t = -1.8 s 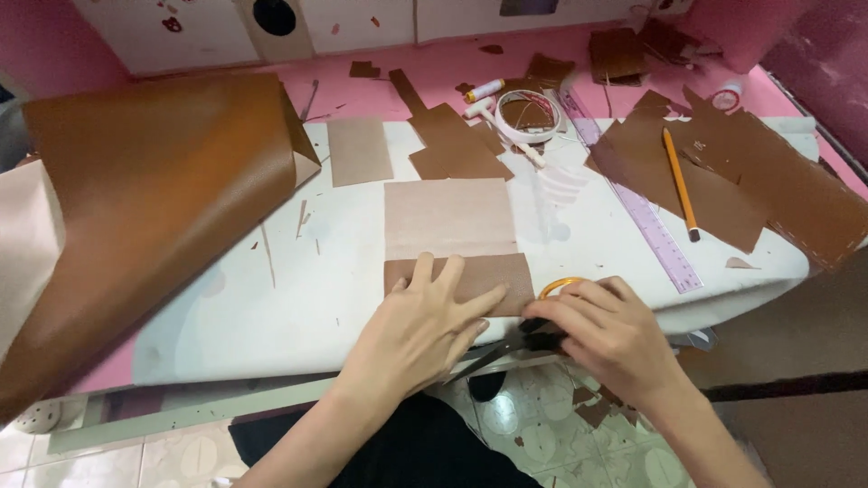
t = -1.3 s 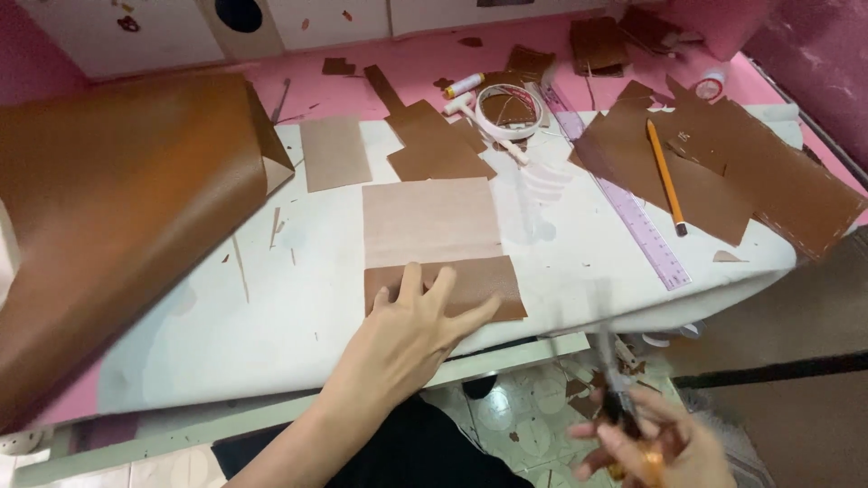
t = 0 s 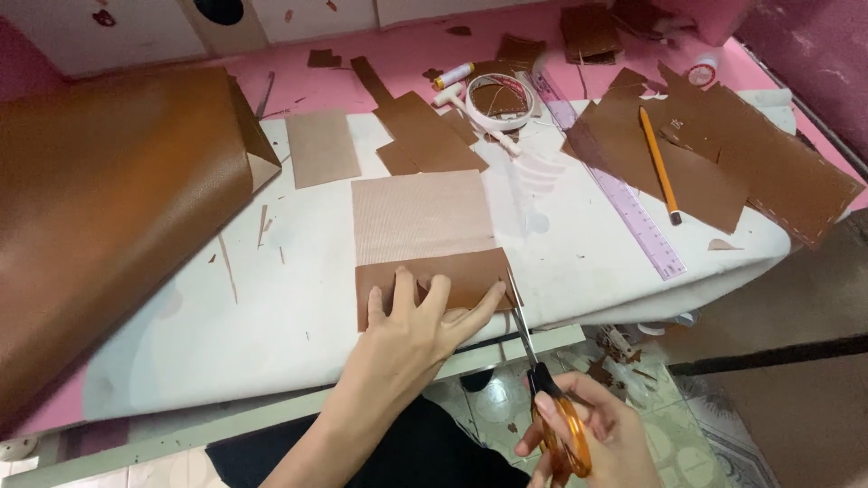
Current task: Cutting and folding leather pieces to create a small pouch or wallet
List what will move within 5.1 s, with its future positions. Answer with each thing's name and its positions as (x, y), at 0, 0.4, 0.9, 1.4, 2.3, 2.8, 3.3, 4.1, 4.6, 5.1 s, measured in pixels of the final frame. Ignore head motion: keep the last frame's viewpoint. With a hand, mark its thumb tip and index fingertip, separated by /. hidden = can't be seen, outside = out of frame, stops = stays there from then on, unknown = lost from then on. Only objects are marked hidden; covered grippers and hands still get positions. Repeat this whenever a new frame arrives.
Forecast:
orange-handled scissors: (537, 371) (530, 364) (532, 362) (530, 364) (529, 367) (530, 361) (529, 359) (529, 361) (528, 362) (530, 354)
left hand: (423, 319)/(497, 283) (429, 317)/(495, 283) (426, 320)/(495, 283) (439, 313)/(495, 280) (430, 318)/(495, 284) (436, 316)/(494, 284) (435, 315)/(495, 284) (430, 308)/(481, 272) stops
right hand: (536, 398)/(534, 405) (528, 391)/(536, 386) (530, 386)/(535, 387) (527, 391)/(529, 389) (526, 393)/(524, 391) (528, 386)/(530, 380) (526, 386)/(529, 382) (524, 385)/(525, 381) (523, 387)/(527, 384) (524, 380)/(532, 374)

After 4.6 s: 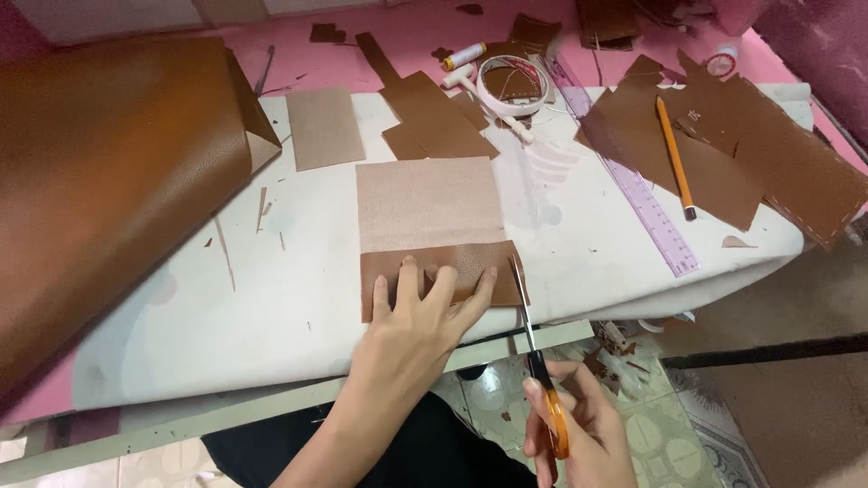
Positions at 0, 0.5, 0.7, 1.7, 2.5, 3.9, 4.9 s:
orange-handled scissors: (534, 358) (537, 350) (536, 348) (537, 351) (536, 347) stops
right hand: (529, 383)/(533, 381) (531, 377)/(538, 370) (530, 374)/(537, 370) (532, 376)/(533, 377) (528, 370)/(531, 376) stops

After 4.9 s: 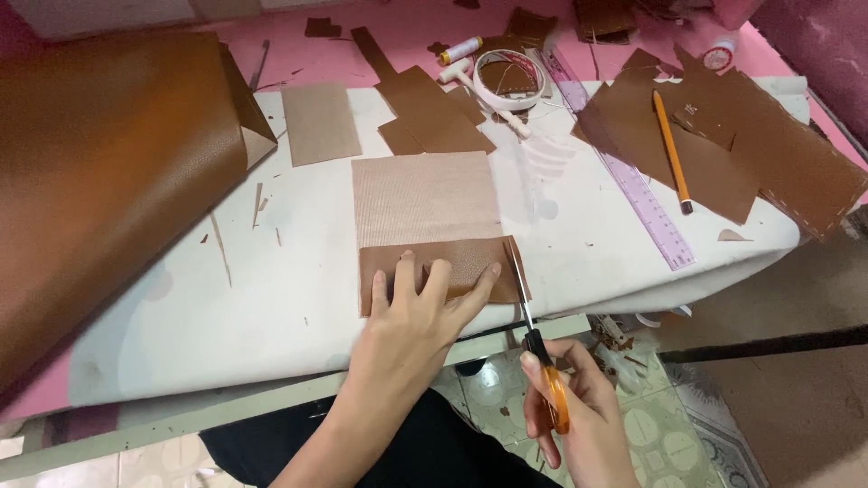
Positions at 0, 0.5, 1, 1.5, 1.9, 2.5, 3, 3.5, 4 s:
orange-handled scissors: (533, 336) (533, 335) (537, 330) (583, 388) (618, 257) (558, 190) (545, 188) stops
brown leather wallet piece with beige backing: (430, 232) (431, 231) (431, 231) (434, 230) (437, 226) (452, 174) (465, 234) (455, 301) (453, 309)
left hand: (431, 298)/(490, 265) (434, 299)/(491, 265) (435, 299)/(491, 263) (435, 292)/(475, 273) (450, 271)/(456, 268) (402, 186)/(410, 176) (418, 171)/(434, 201) (436, 206)/(453, 227) (437, 218)/(454, 229)
right hand: (527, 358)/(536, 361) (525, 356)/(532, 361) (527, 349)/(536, 360) (567, 407)/(580, 381) (603, 297)/(629, 250) (574, 227)/(589, 216) (585, 175)/(547, 193) (522, 223)/(519, 192) (495, 225)/(495, 226)

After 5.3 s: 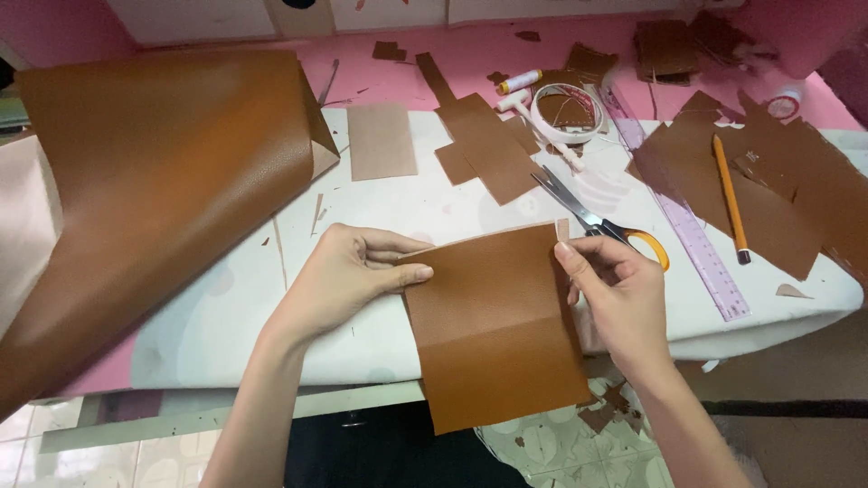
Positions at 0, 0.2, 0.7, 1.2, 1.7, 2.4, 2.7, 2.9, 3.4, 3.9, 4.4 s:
brown leather wallet piece with beige backing: (495, 325) (494, 324) (494, 323) (496, 325) (497, 326) (438, 323) (437, 317) (437, 223) (428, 264) stops
left hand: (430, 279)/(431, 248) (433, 275)/(432, 248) (433, 271)/(432, 246) (433, 269)/(432, 247) (433, 265)/(433, 246) (367, 246)/(362, 239) (364, 237)/(356, 230) (335, 160)/(317, 150) (375, 365)/(377, 354) stops
right hand: (564, 247)/(558, 253) (567, 245)/(559, 252) (554, 253)/(555, 249) (553, 252)/(557, 252) (555, 252)/(557, 252) (497, 251)/(497, 250) (501, 242)/(503, 243) (533, 172)/(546, 164) (527, 282)/(508, 280) (515, 306)/(505, 290) (506, 319)/(506, 291)

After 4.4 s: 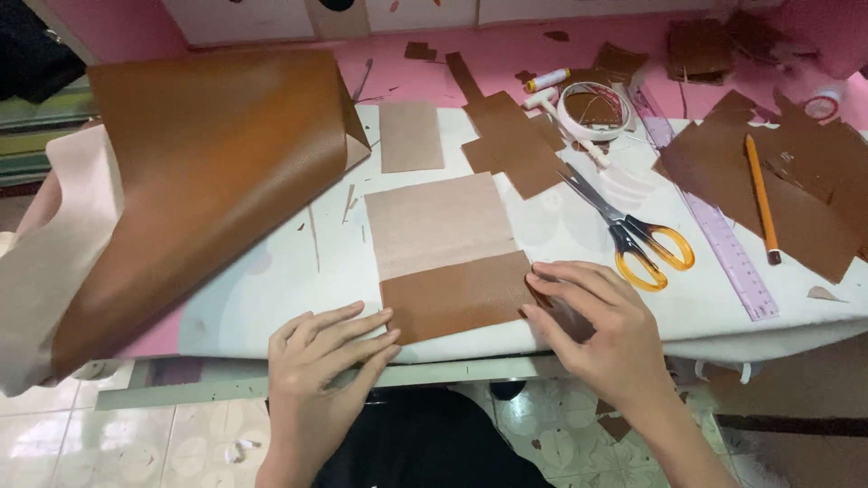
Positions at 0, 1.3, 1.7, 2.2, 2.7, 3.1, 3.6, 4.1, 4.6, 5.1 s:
orange-handled scissors: (621, 225) (621, 225) (621, 225) (622, 222) (619, 223) (611, 236) (598, 384) (605, 387) (606, 384) (571, 357)
left hand: (395, 345)/(398, 338) (468, 299)/(482, 284) (515, 274)/(514, 250) (516, 274)/(517, 251) (514, 273)/(517, 253) (502, 261)/(508, 254) (499, 260)/(507, 257) (496, 258)/(504, 256) stops
right hand: (529, 309)/(530, 282) (543, 303)/(542, 297) (545, 302)/(543, 294) (653, 256)/(661, 240) (637, 248)/(652, 257) (632, 273)/(642, 260) (629, 416)/(628, 433) (627, 417)/(646, 438) (619, 413)/(639, 429) (575, 387)/(591, 405)

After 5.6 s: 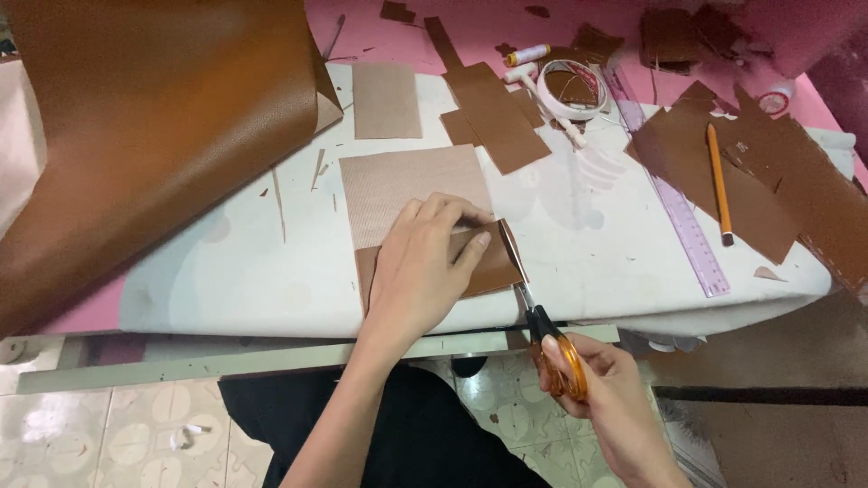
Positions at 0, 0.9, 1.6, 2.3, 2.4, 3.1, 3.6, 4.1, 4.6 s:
right hand: (544, 339)/(538, 368) (530, 345)/(521, 382) (529, 345)/(528, 387) (526, 334)/(529, 379) stops

